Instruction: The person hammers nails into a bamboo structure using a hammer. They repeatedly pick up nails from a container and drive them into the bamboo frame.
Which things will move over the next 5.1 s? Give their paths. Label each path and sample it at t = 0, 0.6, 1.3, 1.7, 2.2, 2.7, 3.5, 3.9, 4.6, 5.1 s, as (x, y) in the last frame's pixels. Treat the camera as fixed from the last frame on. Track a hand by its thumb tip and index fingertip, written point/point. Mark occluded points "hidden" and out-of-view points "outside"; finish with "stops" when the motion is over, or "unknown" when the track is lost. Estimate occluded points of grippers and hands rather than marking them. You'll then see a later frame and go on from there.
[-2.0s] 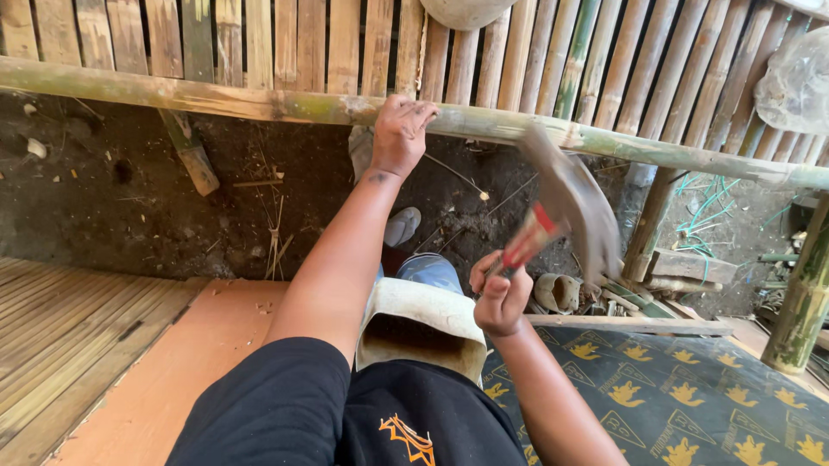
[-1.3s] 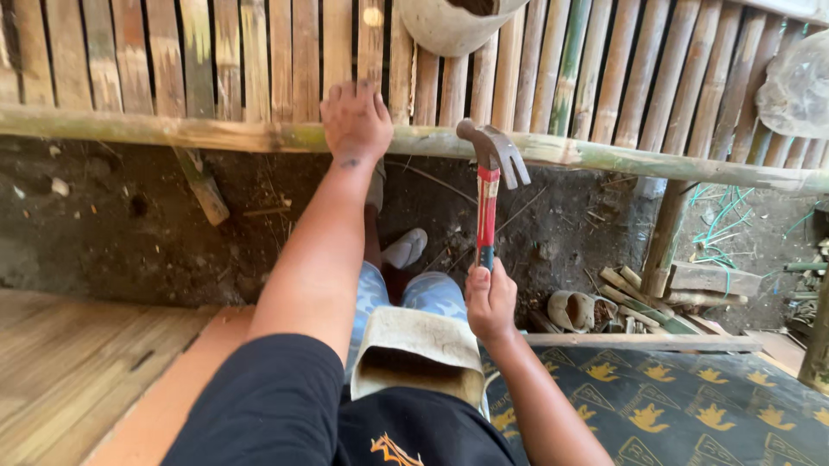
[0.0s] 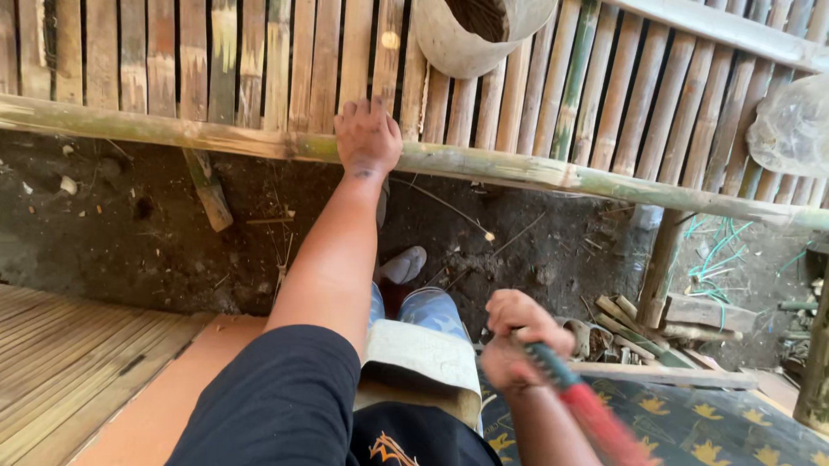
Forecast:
claw hammer with red handle: (589, 408) (457, 209) (649, 376) (549, 272) (539, 307) (470, 228) (477, 218) (487, 204) (500, 200) (423, 230)
small metal nail: hidden hidden hidden hidden hidden hidden hidden (439, 52) (313, 130) (335, 135)
left hand: (387, 119)/(379, 103) (390, 123)/(381, 106) (390, 127)/(382, 111) (392, 130)/(383, 112) (394, 133)/(384, 114) (454, 71)/(457, 60) (489, 51)/(493, 44) (445, 73)/(448, 63) (324, 149)/(327, 139) (339, 147)/(344, 139)
right hand: (501, 331)/(496, 306) (463, 265)/(461, 273) (530, 306)/(509, 282) (499, 290)/(486, 279) (503, 289)/(492, 272) (480, 271)/(486, 280) (482, 269)/(485, 279) (485, 256)/(488, 268) (478, 260)/(467, 272) (409, 276)/(398, 277)

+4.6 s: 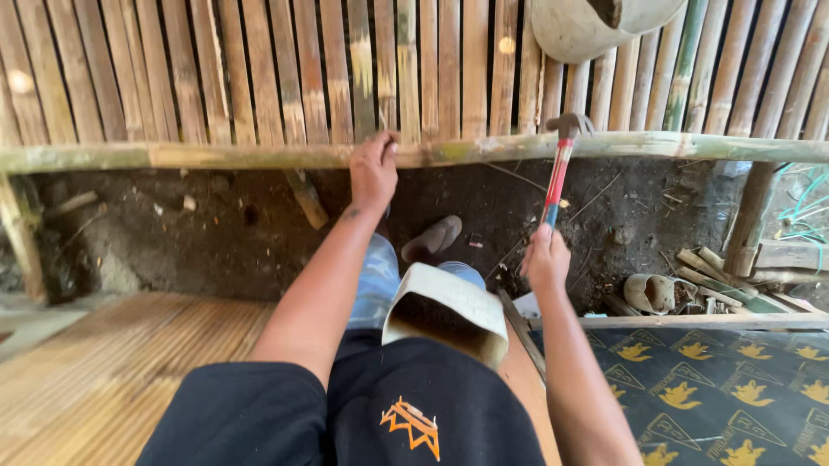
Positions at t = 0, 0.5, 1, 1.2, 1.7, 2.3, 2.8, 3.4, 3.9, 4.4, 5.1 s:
claw hammer with red handle: (560, 171) (488, 204) (465, 224) (453, 219) (441, 202) (435, 209) (449, 224) (415, 238) (407, 263) (403, 270) (410, 287)
small metal nail: (385, 127) (402, 129) (390, 139) (405, 147) (410, 145) (406, 154) hidden hidden hidden hidden hidden
left hand: (395, 142)/(396, 133) (406, 139)/(410, 131) (387, 139)/(394, 135) (404, 147)/(409, 143) (412, 144)/(415, 139) (410, 149)/(408, 152) (352, 146)/(351, 134) (318, 163)/(319, 115) (314, 155)/(339, 118) (336, 175)/(338, 118) (337, 174)/(339, 118)
right hand: (542, 230)/(531, 243) (478, 246)/(468, 249) (465, 265)/(456, 270) (454, 251)/(447, 256) (436, 238)/(429, 240) (431, 252)/(426, 252) (447, 260)/(441, 273) (432, 263)/(447, 254) (420, 285)/(433, 276) (424, 282)/(433, 267) (443, 271)/(454, 263)

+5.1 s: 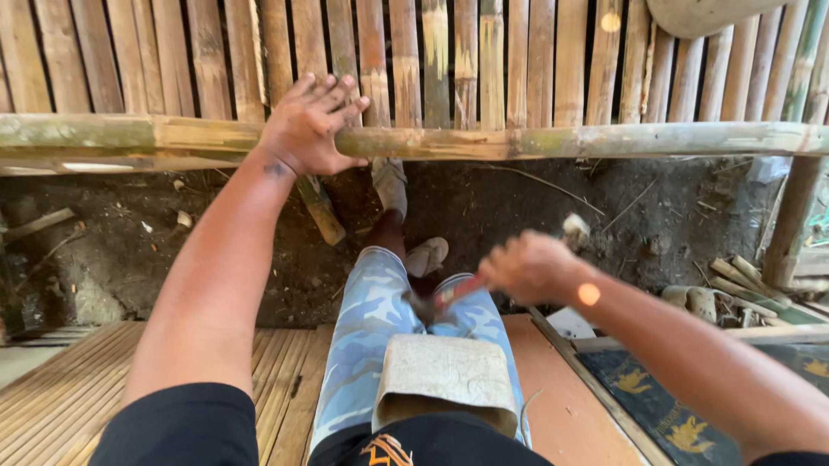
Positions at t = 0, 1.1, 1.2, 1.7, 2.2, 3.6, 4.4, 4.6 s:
claw hammer with red handle: (460, 290) (480, 189) (486, 177) (552, 195) (525, 190) (624, 216) (625, 208) (605, 306)
left hand: (367, 162)/(367, 96) (357, 167)/(360, 84) (359, 169)/(359, 84) (353, 165)/(356, 81) (354, 164)/(355, 83) (359, 164)/(364, 81) stops
right hand: (499, 269)/(509, 258) (499, 234)/(516, 235) (500, 217)/(520, 215) (551, 224)/(518, 239) (528, 220)/(505, 241) (582, 266)/(556, 259) (603, 243)/(566, 236) (550, 262)/(537, 246)

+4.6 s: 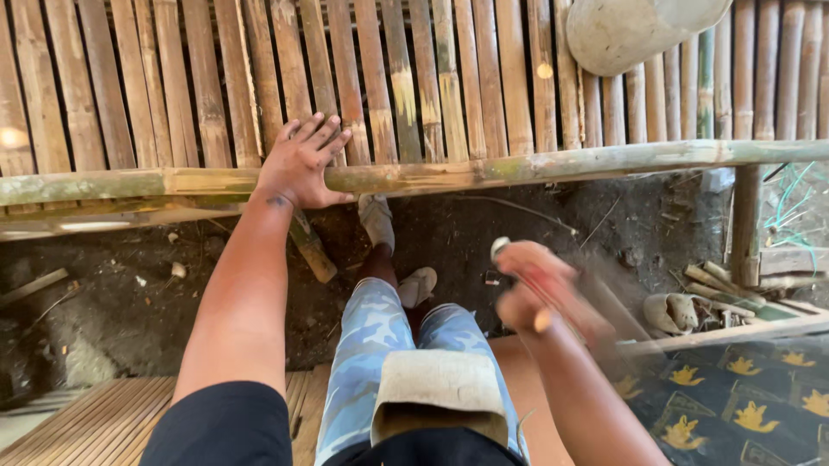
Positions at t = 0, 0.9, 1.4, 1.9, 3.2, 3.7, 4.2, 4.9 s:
claw hammer with red handle: (576, 308) (507, 242) (537, 234) (503, 203) (463, 196) (472, 187) (477, 208) (371, 223)
white plastic nail container: (637, 30) (637, 30) outside (427, 23) (344, 64) stops
left hand: (350, 199)/(347, 130) (344, 206)/(330, 146) (583, 65)/(583, 61) (382, 116)/(383, 121) (335, 51)/(337, 54) (317, 76)/(317, 75) unknown
right hand: (524, 272)/(512, 259) (515, 298)/(523, 297) (533, 294)/(537, 300) (520, 258)/(532, 262) (478, 254)/(493, 257) (484, 250)/(497, 252) (474, 261)/(484, 255) (366, 283)/(371, 290)

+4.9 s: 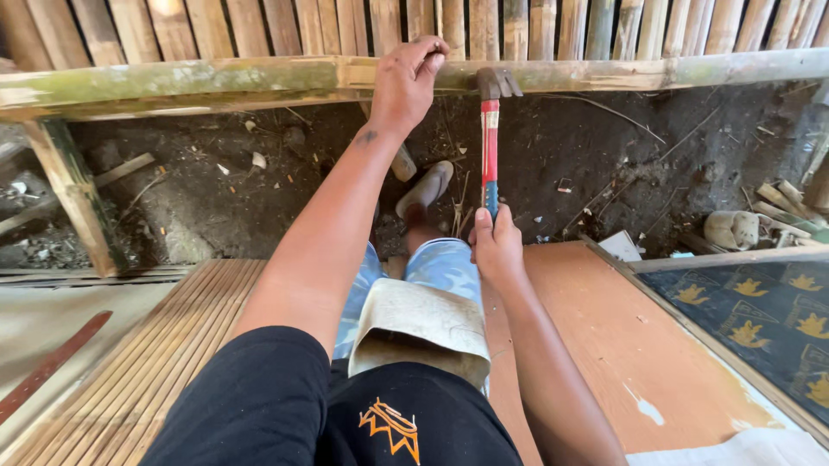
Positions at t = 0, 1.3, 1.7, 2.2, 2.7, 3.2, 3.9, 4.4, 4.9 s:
claw hammer with red handle: (490, 142) (487, 137) (495, 167) (523, 223) (557, 353) (478, 179) (589, 369) (554, 267) (468, 155)
small metal nail: (440, 54) (430, 81) hidden hidden hidden hidden hidden hidden hidden
left hand: (439, 55)/(444, 47) (431, 78)/(437, 73) (263, 103)/(208, 34) (261, 108)/(227, 60) (258, 99)/(226, 59) (258, 115)/(222, 79) (256, 112)/(225, 74) (258, 118)/(226, 73) (254, 120)/(223, 72)
right hand: (480, 209)/(481, 217) (476, 210)/(477, 222) (482, 233)/(475, 245) (478, 252)/(472, 241) (476, 281)/(473, 262) (460, 243)/(462, 244) (508, 284)/(489, 272) (481, 260)/(475, 241) (461, 211)/(461, 224)

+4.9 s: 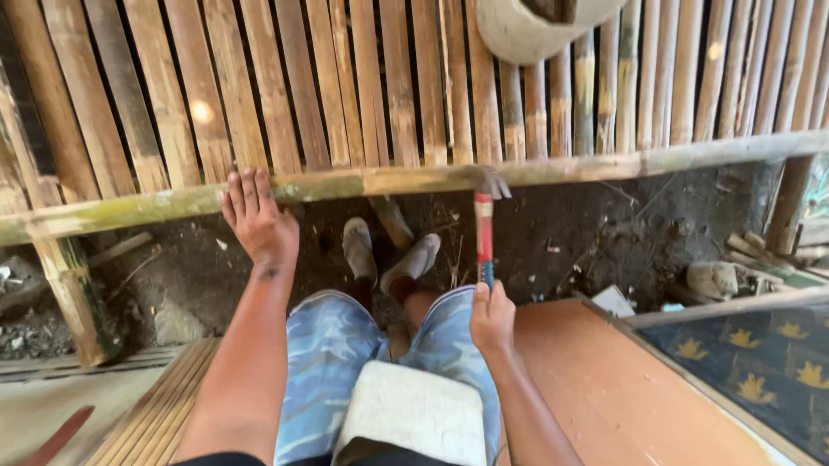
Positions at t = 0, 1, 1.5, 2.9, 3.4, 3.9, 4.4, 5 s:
claw hammer with red handle: (484, 227) (476, 240) (462, 225) (388, 248) (373, 233) (396, 238) (376, 239) (383, 224)
white plastic nail container: (544, 23) outside (263, 29) (245, 59) (245, 59) (245, 59) (245, 59) hidden
small metal nail: hidden hidden hidden hidden (304, 156) (334, 159) (339, 163) (317, 148)
left hand: (283, 203)/(258, 168) (557, 0)/outside (257, 126)/(265, 129) unknown
right hand: (483, 279)/(482, 289) (481, 289)/(485, 293) (466, 280)/(467, 286) (369, 307)/(367, 315) (366, 298)/(371, 297) (370, 320)/(369, 318) (350, 311)/(362, 312) (360, 299)/(360, 304)

